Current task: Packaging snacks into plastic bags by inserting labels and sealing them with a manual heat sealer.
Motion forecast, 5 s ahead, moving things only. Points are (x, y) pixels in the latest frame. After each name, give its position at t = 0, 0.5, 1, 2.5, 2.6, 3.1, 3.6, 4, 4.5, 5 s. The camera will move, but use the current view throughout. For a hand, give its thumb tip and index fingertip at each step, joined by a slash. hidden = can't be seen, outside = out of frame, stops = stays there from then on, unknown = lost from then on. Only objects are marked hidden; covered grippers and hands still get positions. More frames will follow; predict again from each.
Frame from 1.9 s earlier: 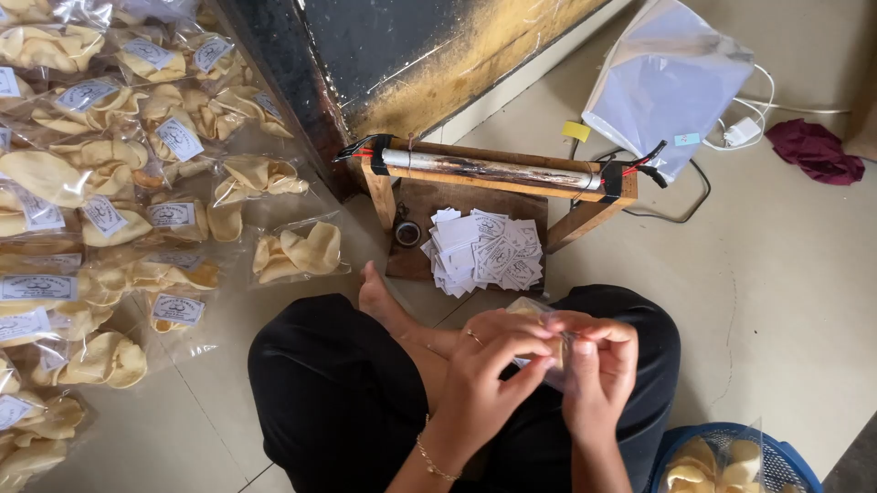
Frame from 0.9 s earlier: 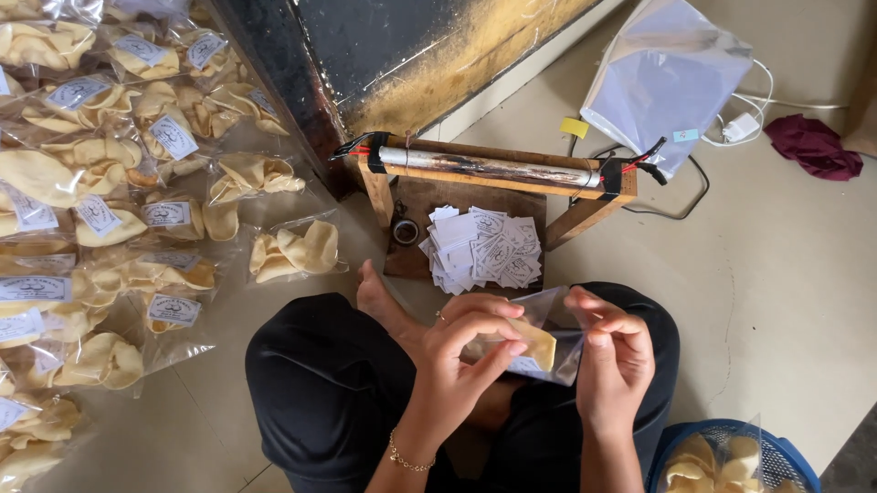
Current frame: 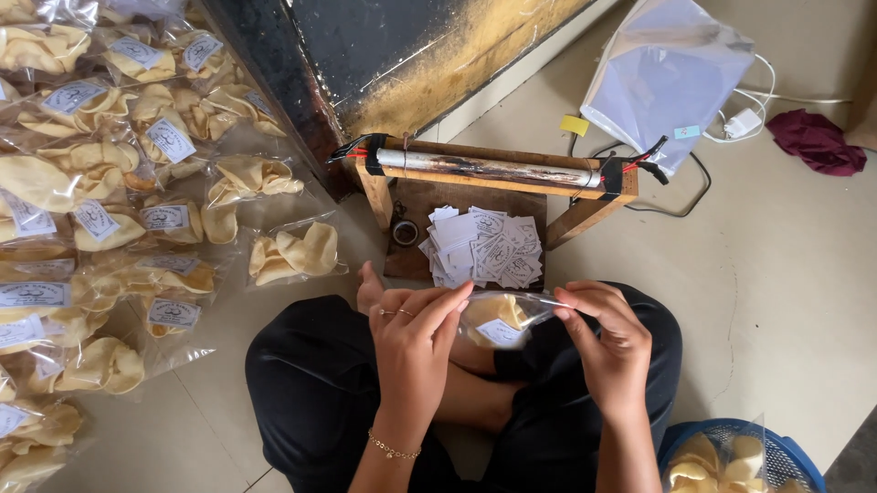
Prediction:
clear plastic bag of crackers: (499, 319) (497, 288) (502, 264) (496, 243) (497, 243) (500, 244) (503, 245) (508, 246) (506, 246) (501, 245)
left hand: (459, 304)/(469, 284) (452, 291)/(465, 285) (458, 210)/(420, 220) (461, 172)/(420, 189) (461, 174)/(420, 190) (467, 173)/(426, 189) (473, 176)/(430, 192) (481, 177)/(439, 194) (477, 177)/(436, 193) (470, 174)/(429, 194)
right hand: (559, 312)/(558, 297) (556, 286)/(554, 281) (557, 213)/(551, 221) (560, 190)/(553, 190) (559, 191)/(552, 191) (564, 194)/(557, 196) (569, 196)/(562, 200) (579, 197)/(569, 203) (574, 195)/(566, 201) (567, 196)/(559, 198)

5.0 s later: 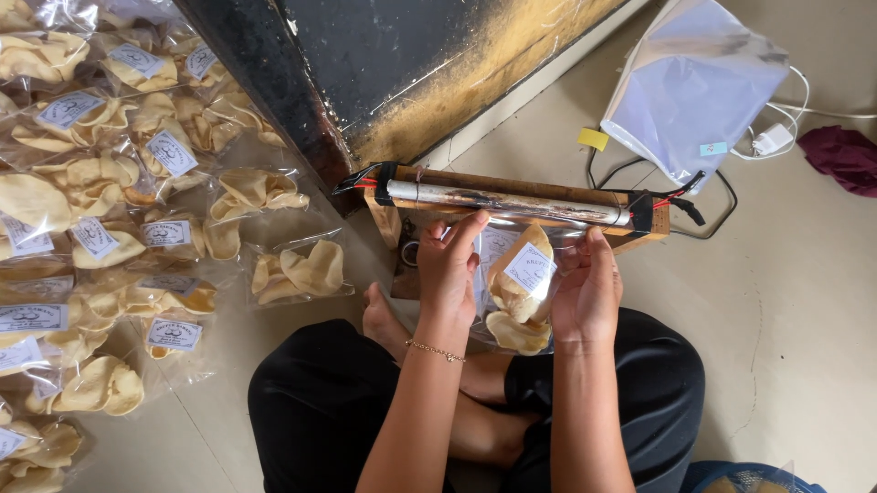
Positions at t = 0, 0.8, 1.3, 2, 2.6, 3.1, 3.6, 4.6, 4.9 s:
clear plastic bag of crackers: (521, 288) (506, 287) (508, 285) (518, 374) (523, 431) hidden hidden hidden hidden
clear plastic bag of crackers: hidden hidden hidden hidden hidden hidden hidden outside (548, 428)
left hand: (489, 213)/(443, 230) (466, 220)/(427, 238) (465, 216)/(428, 234) (553, 384)/(510, 386) (491, 417)/(452, 437) outside (324, 403)/(329, 372) (526, 459)/(533, 422) (512, 439)/(502, 401)
right hand: (593, 234)/(584, 236) (575, 233)/(568, 230) (577, 231)/(570, 228) (608, 362)/(586, 378) (607, 358)/(595, 373) unknown

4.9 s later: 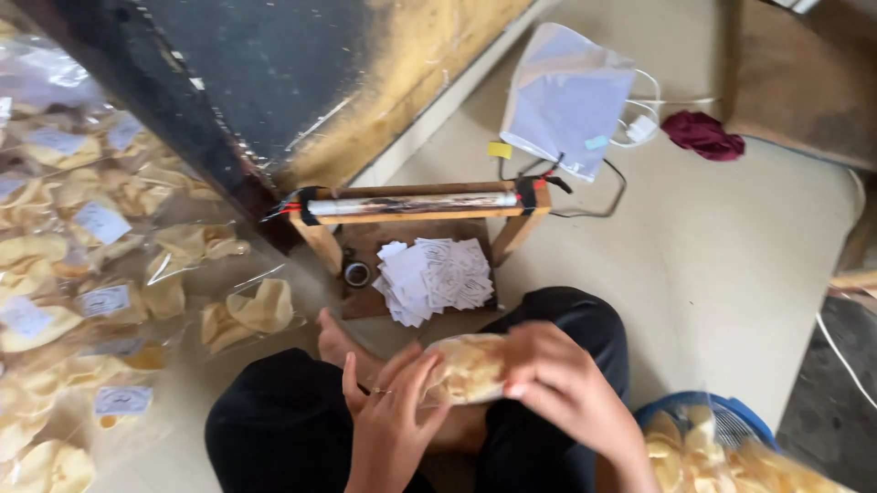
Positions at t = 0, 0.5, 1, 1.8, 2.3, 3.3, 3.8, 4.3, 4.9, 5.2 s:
clear plastic bag of crackers: (470, 368) (394, 418) (414, 398) (448, 380) (461, 352) (454, 362) (460, 368) (463, 369) (462, 363) (457, 350)
small white paper label: hidden (464, 271) (441, 276) (461, 401) (471, 365) (460, 379) (462, 385) (468, 389) (463, 383) (462, 363)
left hand: (453, 397)/(433, 358) (417, 447)/(378, 377) (429, 451)/(400, 366) (455, 431)/(430, 353) (443, 349)/(447, 342) (440, 360)/(439, 357) (441, 362)/(443, 360) (448, 364)/(448, 363) (438, 356)/(443, 352) (411, 351)/(422, 348)
right hand: (521, 380)/(510, 371) (455, 280)/(460, 262) (461, 269)/(459, 264) (509, 382)/(496, 345) (491, 338)/(492, 331) (489, 351)/(491, 348) (496, 358)/(497, 360) (499, 358)/(499, 358) (506, 349)/(505, 348) (529, 337)/(526, 338)

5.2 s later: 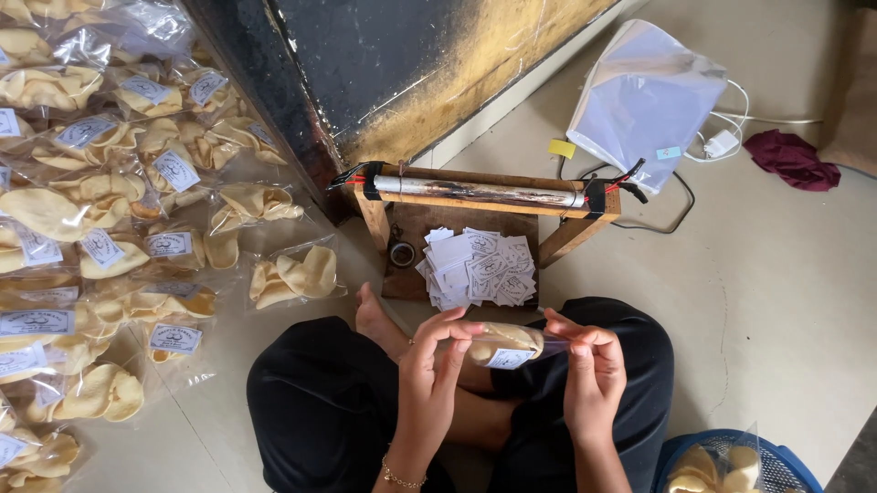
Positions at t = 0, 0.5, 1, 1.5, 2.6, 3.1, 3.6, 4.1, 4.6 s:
clear plastic bag of crackers: (506, 345) (505, 343) (500, 337) (492, 304) (485, 258) stops
small white paper label: (510, 359) (510, 353) (503, 348) (496, 310) (494, 245) stops
left hand: (461, 338)/(472, 337) (466, 323)/(467, 320) (462, 330)/(470, 316) (450, 288)/(464, 286) (456, 202)/(416, 217) stops
right hand: (582, 344)/(578, 345) (573, 333)/(580, 329) (560, 340)/(557, 330) (558, 297)/(556, 294) (548, 216)/(546, 218) stops

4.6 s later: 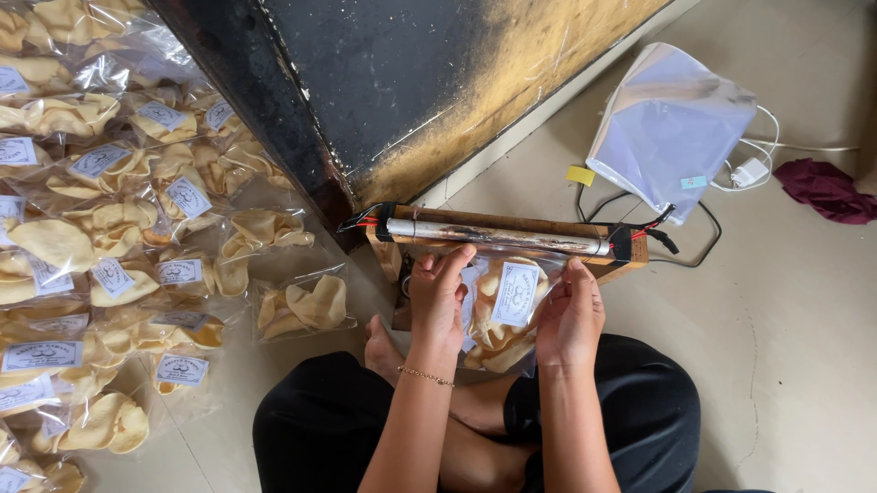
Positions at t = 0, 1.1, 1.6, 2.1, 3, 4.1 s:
clear plastic bag of crackers: (507, 310) (519, 311) (520, 311) (509, 308) (497, 308) (489, 314)
small white paper label: (515, 294) (527, 295) (529, 296) (518, 293) (506, 292) (497, 296)
left hand: (477, 247)/(432, 260) (492, 248)/(449, 262) (493, 247)/(449, 262) (480, 245)/(437, 261) (467, 246)/(425, 264) (450, 255)/(418, 276)
right hand: (575, 265)/(571, 268) (589, 270)/(583, 270) (589, 271)/(583, 271) (576, 266)/(572, 267) (566, 264)/(562, 264) (555, 266)/(547, 262)

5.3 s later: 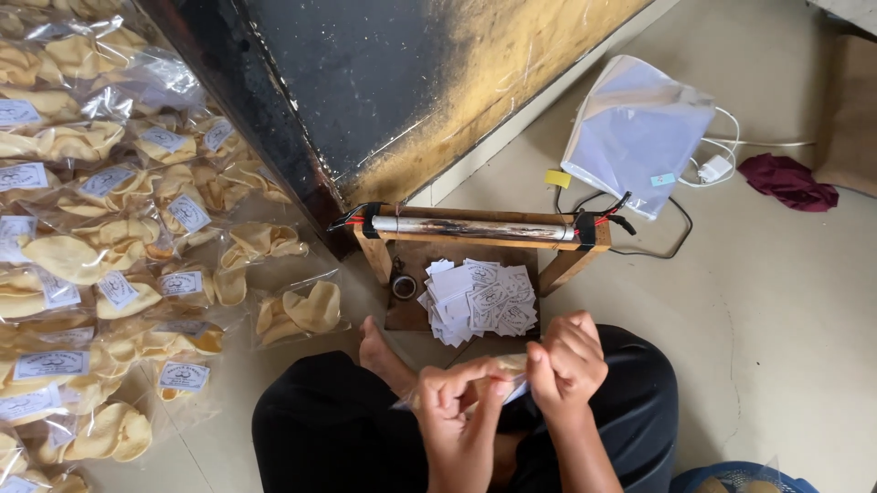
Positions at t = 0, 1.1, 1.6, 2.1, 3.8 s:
clear plastic bag of crackers: (493, 381) (516, 364) (114, 180) hidden hidden
small white paper label: (515, 389) (521, 374) (64, 136) hidden hidden
left hand: (499, 383)/(466, 392) (504, 362)/(499, 337) (44, 282)/(11, 284) (355, 352)/(364, 321) (443, 380)/(440, 353)
right hand: (538, 341)/(555, 374) (531, 365)/(536, 339) (621, 319)/(591, 297) (629, 329)/(618, 306) outside

